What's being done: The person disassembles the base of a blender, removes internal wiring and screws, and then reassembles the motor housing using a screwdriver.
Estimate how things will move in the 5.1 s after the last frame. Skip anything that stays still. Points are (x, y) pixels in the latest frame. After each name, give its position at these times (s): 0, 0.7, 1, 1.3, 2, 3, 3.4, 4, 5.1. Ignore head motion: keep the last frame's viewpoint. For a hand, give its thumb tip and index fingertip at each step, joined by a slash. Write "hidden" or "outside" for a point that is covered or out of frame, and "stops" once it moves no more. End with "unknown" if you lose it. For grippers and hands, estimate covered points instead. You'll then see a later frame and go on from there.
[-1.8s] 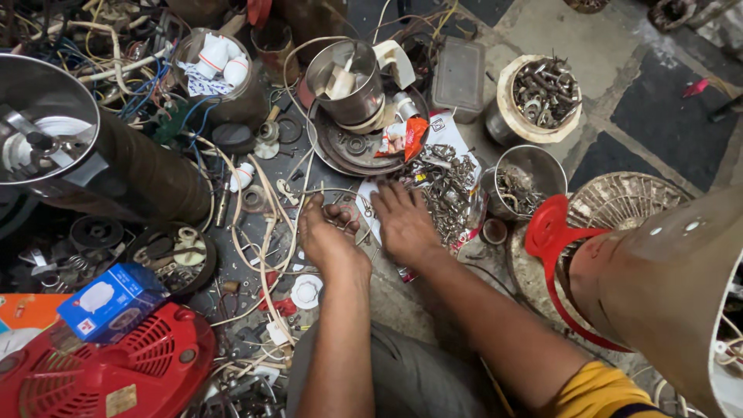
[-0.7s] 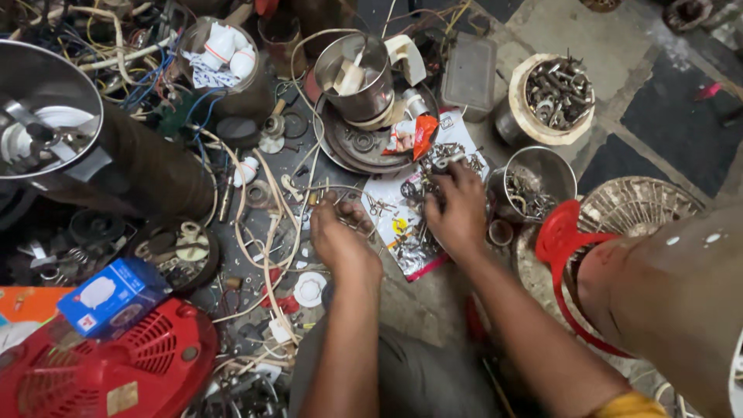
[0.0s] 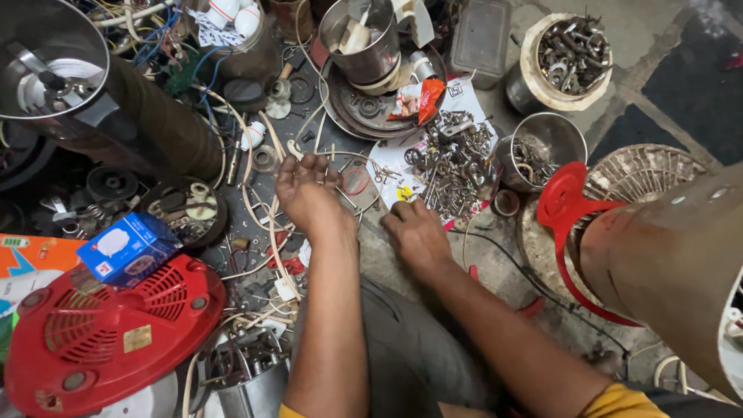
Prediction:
small bunch of long screws: (319, 178) (291, 183) (286, 180) (370, 163) (463, 222) (460, 222) (389, 179) (389, 185) (386, 187)
left hand: (302, 164)/(291, 158) (258, 175)/(265, 163) (284, 169)/(270, 159) (373, 158)/(364, 145) (459, 209)/(469, 198) (444, 200)/(459, 189) (397, 164)/(392, 156) (380, 153)/(381, 161) (378, 155)/(382, 163)
right hand: (399, 234)/(386, 219) (380, 215)/(381, 198) (408, 198)/(408, 187) (450, 205)/(450, 192) (479, 242)/(484, 236) (467, 242)/(472, 231) (444, 282)/(444, 274) (450, 223)/(477, 180) (437, 198)/(475, 158)

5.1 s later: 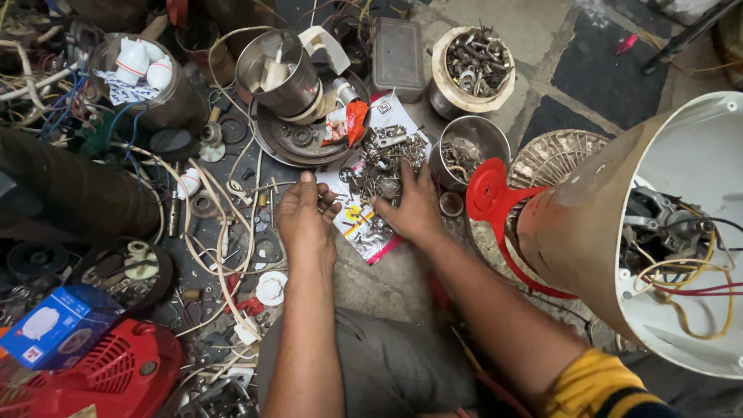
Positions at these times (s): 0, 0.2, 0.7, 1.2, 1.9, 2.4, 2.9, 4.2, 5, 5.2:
pile of loose screws and washers: (383, 172) (386, 169) (386, 173) (386, 177) (381, 173) (365, 183) (370, 192) (383, 186) stops
left hand: (306, 175)/(313, 182) (305, 176)/(310, 182) (302, 178)/(309, 185) (302, 177)/(310, 185) (300, 188)/(304, 179) (299, 184)/(306, 175) (297, 186)/(303, 178) (303, 185)/(304, 182) stops
right hand: (376, 203)/(402, 160) (363, 219)/(390, 175) (361, 235)/(380, 192) (366, 242)/(372, 207) (397, 212)/(385, 184) (388, 168)/(382, 157) (394, 170)/(396, 162) (431, 223)/(420, 227) (409, 228)/(419, 209) (406, 241)/(416, 207)

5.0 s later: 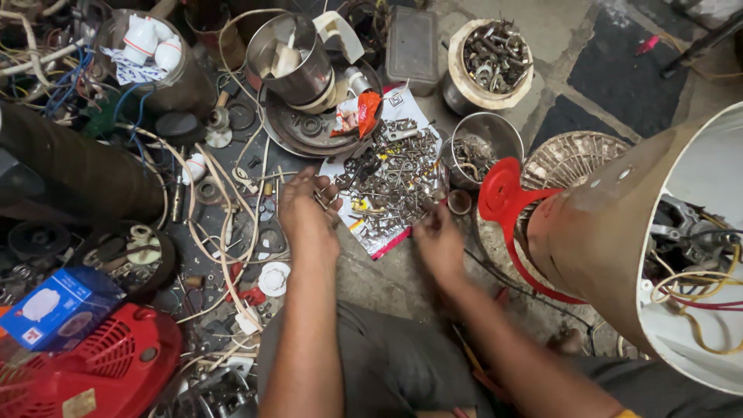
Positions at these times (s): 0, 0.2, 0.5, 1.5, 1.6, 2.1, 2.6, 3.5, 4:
right hand: (417, 223)/(428, 205) (414, 236)/(426, 203) (401, 220)/(421, 181) (409, 233)/(422, 202) (397, 236)/(420, 193) (409, 205)/(410, 191) (434, 203)/(437, 192) (394, 211)/(391, 181) (414, 167)/(410, 146)

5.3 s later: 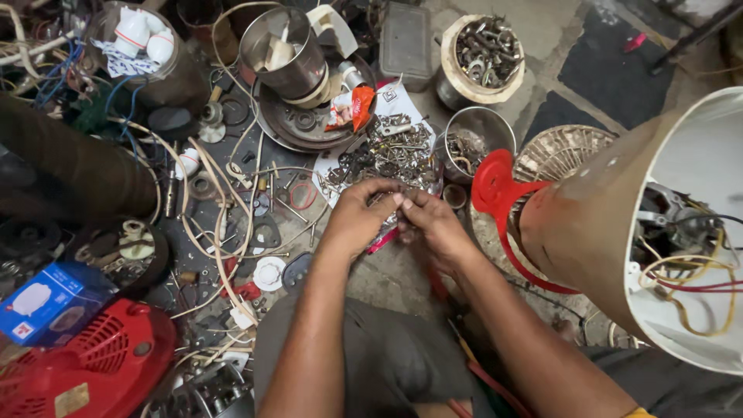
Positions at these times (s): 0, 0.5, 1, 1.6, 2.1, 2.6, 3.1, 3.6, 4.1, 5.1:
white blender base housing with red trim: (636, 226) (636, 226) (636, 226) (636, 226) (665, 227) (674, 237) (687, 239) (710, 244) (723, 246) (732, 261)
small bunch of long screws: (395, 203) (366, 209) hidden hidden hidden hidden hidden hidden hidden hidden
left hand: (397, 200)/(397, 191) (373, 211)/(370, 205) (387, 253)/(381, 244) outside (616, 335)/(581, 249) (600, 324)/(571, 248) (591, 320)/(569, 245) (589, 316)/(568, 242) (601, 321)/(571, 239) (549, 295)/(555, 240)
right hand: (404, 203)/(397, 206) (444, 244)/(435, 233) (529, 387)/(524, 366) outside (666, 289)/(651, 260) (618, 277)/(608, 259) (621, 276)/(619, 260) (597, 275)/(599, 253) (592, 272)/(604, 255) (587, 267)/(593, 250)

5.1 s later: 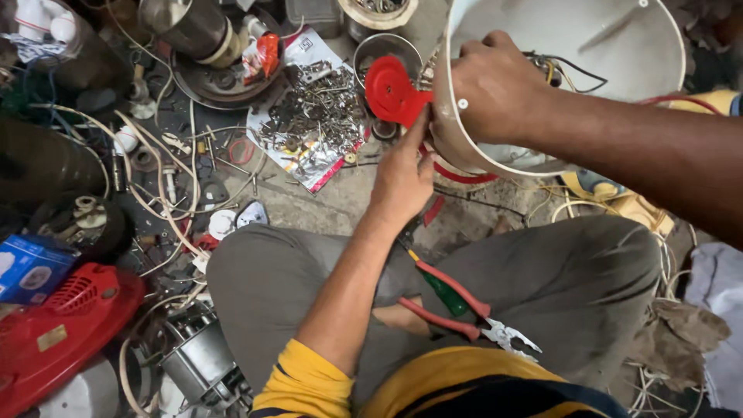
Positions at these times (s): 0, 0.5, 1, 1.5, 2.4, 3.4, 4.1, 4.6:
green-handled screwdriver: (439, 286) (439, 286) (415, 264) outside (697, 45) (680, 47) (717, 36) (705, 42)
left hand: (434, 157)/(424, 103) (403, 243)/(402, 243) (347, 231)/(346, 230) (435, 119)/(418, 94) (450, 101)/(443, 95) (446, 105)/(445, 96) (450, 105)/(450, 97) (450, 107)/(453, 99)
right hand: (454, 121)/(456, 104) (656, 134)/(649, 82) (550, 298)/(545, 248) outside (571, 45)/outside (526, 51)/outside (538, 47)/outside (548, 54)/outside

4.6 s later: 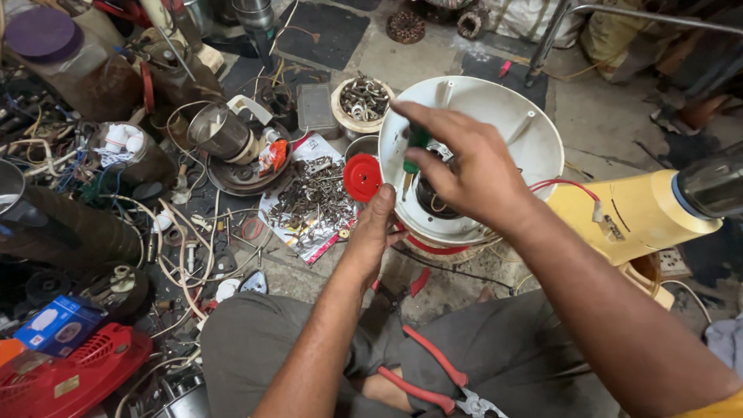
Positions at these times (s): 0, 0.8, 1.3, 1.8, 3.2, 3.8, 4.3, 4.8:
green-handled screwdriver: (414, 153) (408, 156) (403, 158) (406, 154) (537, 68) (533, 107) stops
left hand: (381, 192)/(401, 186) (379, 193)/(399, 190) (377, 193)/(399, 189) (376, 193)/(391, 182) (375, 196)/(391, 184) (382, 197)/(389, 166) stops
right hand: (411, 156)/(401, 100) (402, 165)/(390, 116) (397, 166)/(388, 120) (397, 164)/(394, 125) (542, 54)/outside (523, 118)/(516, 64) (525, 117)/(524, 61) (525, 117)/(529, 60)

